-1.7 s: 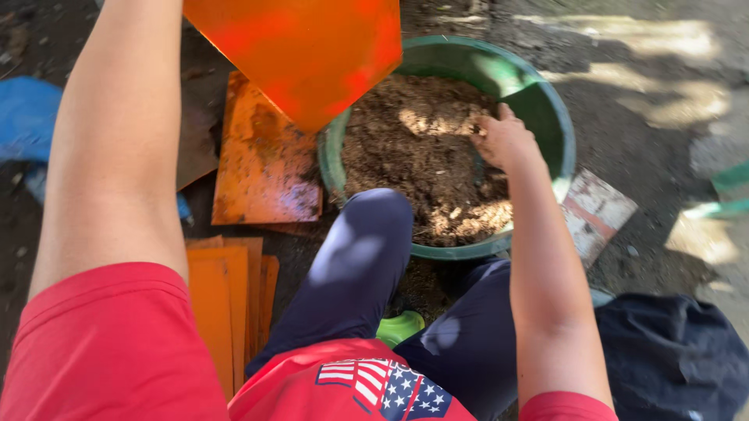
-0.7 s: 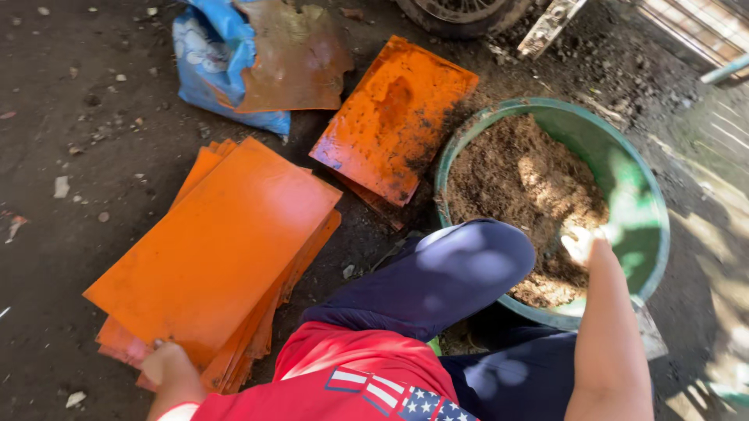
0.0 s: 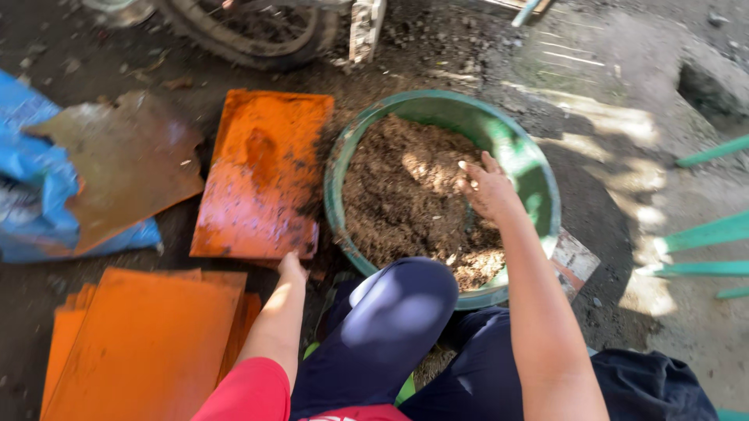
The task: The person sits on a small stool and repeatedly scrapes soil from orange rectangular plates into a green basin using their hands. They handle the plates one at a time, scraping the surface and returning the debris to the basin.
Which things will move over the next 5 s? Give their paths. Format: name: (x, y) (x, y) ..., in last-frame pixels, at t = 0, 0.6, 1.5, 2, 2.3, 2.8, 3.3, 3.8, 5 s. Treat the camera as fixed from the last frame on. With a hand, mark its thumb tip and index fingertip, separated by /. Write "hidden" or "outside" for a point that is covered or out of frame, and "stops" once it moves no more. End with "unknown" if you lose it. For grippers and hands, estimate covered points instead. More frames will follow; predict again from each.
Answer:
greasy orange rectangular plate: (264, 173) (267, 175) (240, 164) (190, 131) (196, 84) (368, 153) (363, 183) (378, 180) (379, 195)
handful of brown soil: hidden hidden hidden hidden hidden hidden hidden (432, 281) (365, 198)
left hand: (298, 239)/(300, 245) (286, 237)/(287, 245) (245, 222)/(244, 226) (123, 127)/(117, 119) (97, 116)/(95, 78) (299, 162)/(303, 140) (274, 193)/(268, 195) (297, 198)/(287, 188) (300, 196)/(288, 191)
right hand: (461, 183)/(464, 163) (459, 168)/(463, 149) (467, 171)/(472, 153) (479, 173)/(486, 152) (489, 185)/(497, 166) (449, 273)/(459, 262) (438, 275)/(472, 253) (428, 282)/(441, 290) (325, 201)/(343, 178)

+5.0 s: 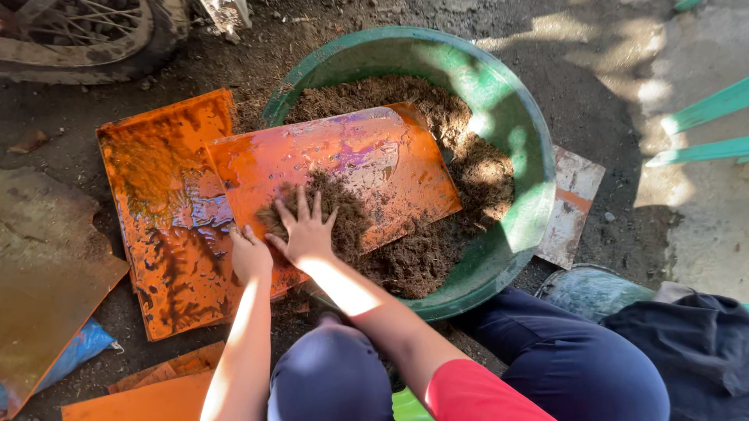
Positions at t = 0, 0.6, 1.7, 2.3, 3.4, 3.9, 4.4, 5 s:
greasy orange rectangular plate: (336, 187) (323, 199) (328, 201) (331, 201) (329, 202) (327, 206) (345, 207) (350, 203)
handful of brown soil: (318, 208) (447, 173) (464, 180) (280, 213) (320, 218) (444, 166) (480, 204) (483, 222)
left hand: (245, 225)/(230, 222) (245, 239)/(228, 236) (241, 239)/(227, 238) (245, 237)/(229, 237) (246, 236)/(231, 235) (246, 238)/(231, 240) (259, 228)/(247, 231) (267, 224)/(256, 226)
right hand: (272, 233)/(282, 194) (422, 172)/(433, 157) (440, 180)/(458, 168) (273, 219)/(269, 190) (324, 231)/(309, 212) (417, 170)/(425, 156) (462, 218)/(470, 187) (475, 226)/(479, 203)

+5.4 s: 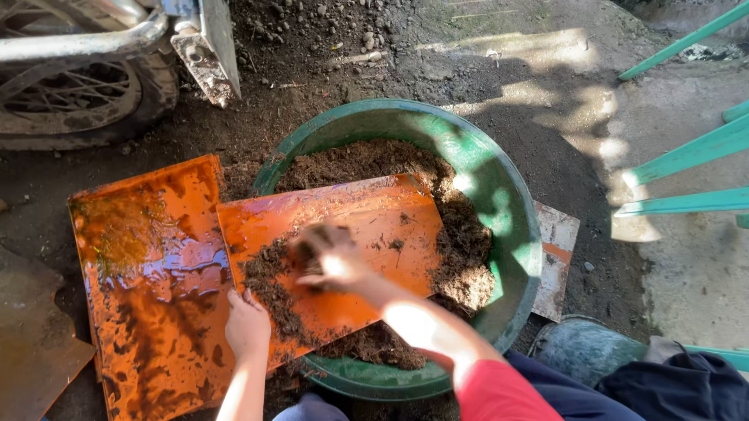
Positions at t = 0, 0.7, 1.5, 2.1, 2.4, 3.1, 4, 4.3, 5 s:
greasy orange rectangular plate: (334, 263) (321, 275) (324, 270) (329, 263) (348, 254) (357, 250) stops
handful of brown soil: (311, 254) (423, 186) (333, 209) (430, 264) (344, 255) (282, 198) (349, 284) (414, 239) (289, 237)
left hand: (248, 292)/(236, 295) (233, 308)/(217, 310) (239, 302)/(220, 302) (246, 296)/(230, 295) (242, 289)/(241, 274) (257, 295)/(259, 279) (237, 308)/(239, 296) (254, 320)/(256, 308) (243, 328)/(251, 310)
right hand: (312, 275)/(303, 237) (406, 190)/(412, 178) (306, 221)/(309, 200) (407, 259)/(424, 246) (335, 263)/(334, 235) (264, 208)/(257, 188) (345, 302)/(330, 293) (387, 226)/(412, 212) (268, 254)/(260, 234)

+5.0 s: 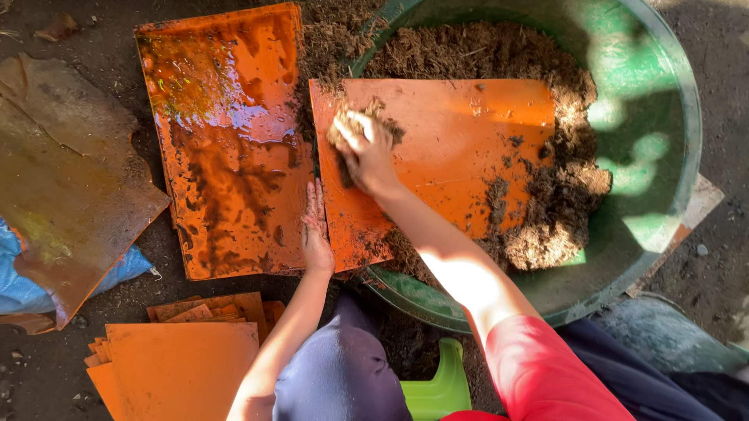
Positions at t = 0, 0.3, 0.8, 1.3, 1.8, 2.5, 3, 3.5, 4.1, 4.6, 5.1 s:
greasy orange rectangular plate: (431, 166) (423, 161) (420, 161) (420, 164) (425, 171) (429, 169) (423, 173) (408, 174) (417, 170) (432, 150) (427, 156)
handful of brown soil: (365, 131) (346, 193) (478, 208) (346, 217) (446, 98) (327, 105) hidden hidden (546, 212) (490, 243) (363, 164)
left hand: (303, 215)/(311, 198) (283, 216)/(303, 182) (293, 219)/(300, 179) (297, 221)/(302, 179) (306, 215)/(301, 181) (319, 209)/(312, 176) (318, 205)/(307, 178) (306, 214)/(297, 182) (308, 202)/(296, 172) (296, 190)/(298, 164) (297, 194)/(298, 169)
right hand: (339, 145)/(335, 121) (320, 201)/(322, 177) (447, 208)/(454, 184) (342, 239)/(336, 211) (426, 101)/(432, 80) (321, 120)/(311, 91) (427, 66)/(447, 44) (446, 82)/(462, 56) (518, 193)/(542, 174) (478, 242)/(475, 230) (338, 171)/(349, 140)

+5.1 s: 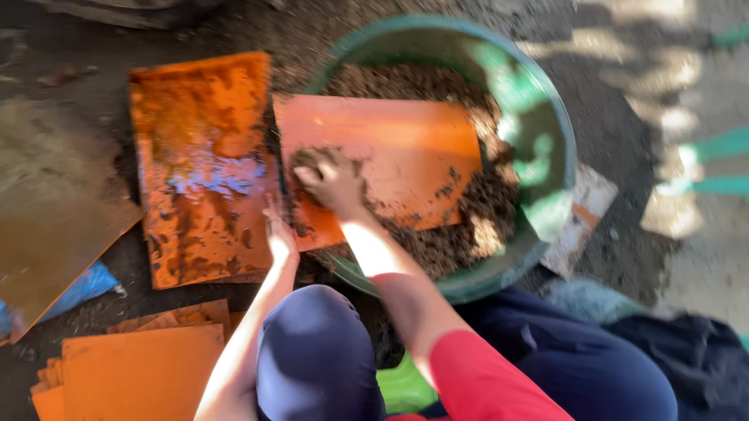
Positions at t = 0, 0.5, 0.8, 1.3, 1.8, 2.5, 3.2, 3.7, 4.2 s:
greasy orange rectangular plate: (377, 167) (363, 169) (350, 176) (292, 177) (311, 181) (314, 190) (332, 178) (359, 165) (389, 198)
handful of brown soil: (322, 172) (443, 209) (356, 196) (420, 184) (313, 192) (391, 116) (442, 209) (396, 220) (401, 223)
left hand: (264, 201)/(266, 184) (268, 213)/(262, 196) (270, 200)/(257, 199) (200, 201)/(197, 204) (222, 200)/(203, 202) (231, 208)/(211, 211) (248, 190)/(227, 189) (244, 141)/(241, 140) (350, 144)/(357, 117)
right hand: (301, 177)/(310, 153) (422, 206)/(440, 197) (341, 199)/(349, 175) (400, 182)/(416, 165) (304, 199)/(317, 172) (388, 117)/(395, 111) (436, 200)/(455, 198) (407, 214)/(415, 200) (417, 212)/(425, 200)

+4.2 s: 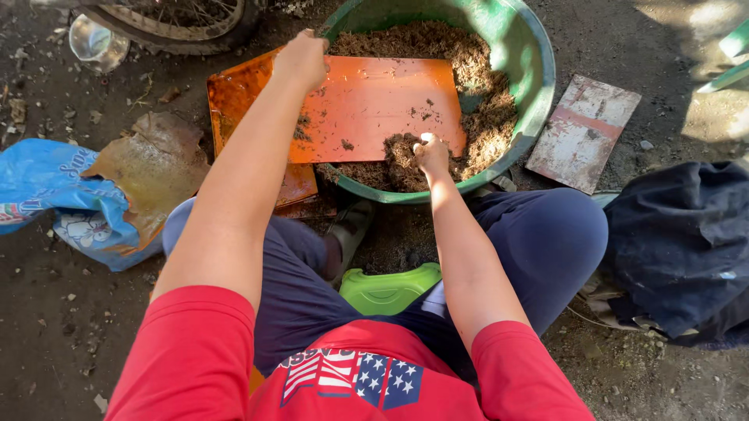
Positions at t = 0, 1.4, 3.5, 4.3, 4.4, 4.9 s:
greasy orange rectangular plate: (369, 109) (363, 99) hidden (344, 30) (329, 44) (360, 134)
handful of brown soil: (404, 154) (419, 151) hidden (454, 157) (473, 144) (348, 124)
left hand: (324, 61)/(328, 41) (291, 95)/(282, 98) unknown
right hand: (413, 138)/(422, 131) (404, 170)/(407, 163) (392, 198)/(396, 170) (453, 133)/(456, 126) (461, 128)/(475, 118) (346, 145)/(350, 121)

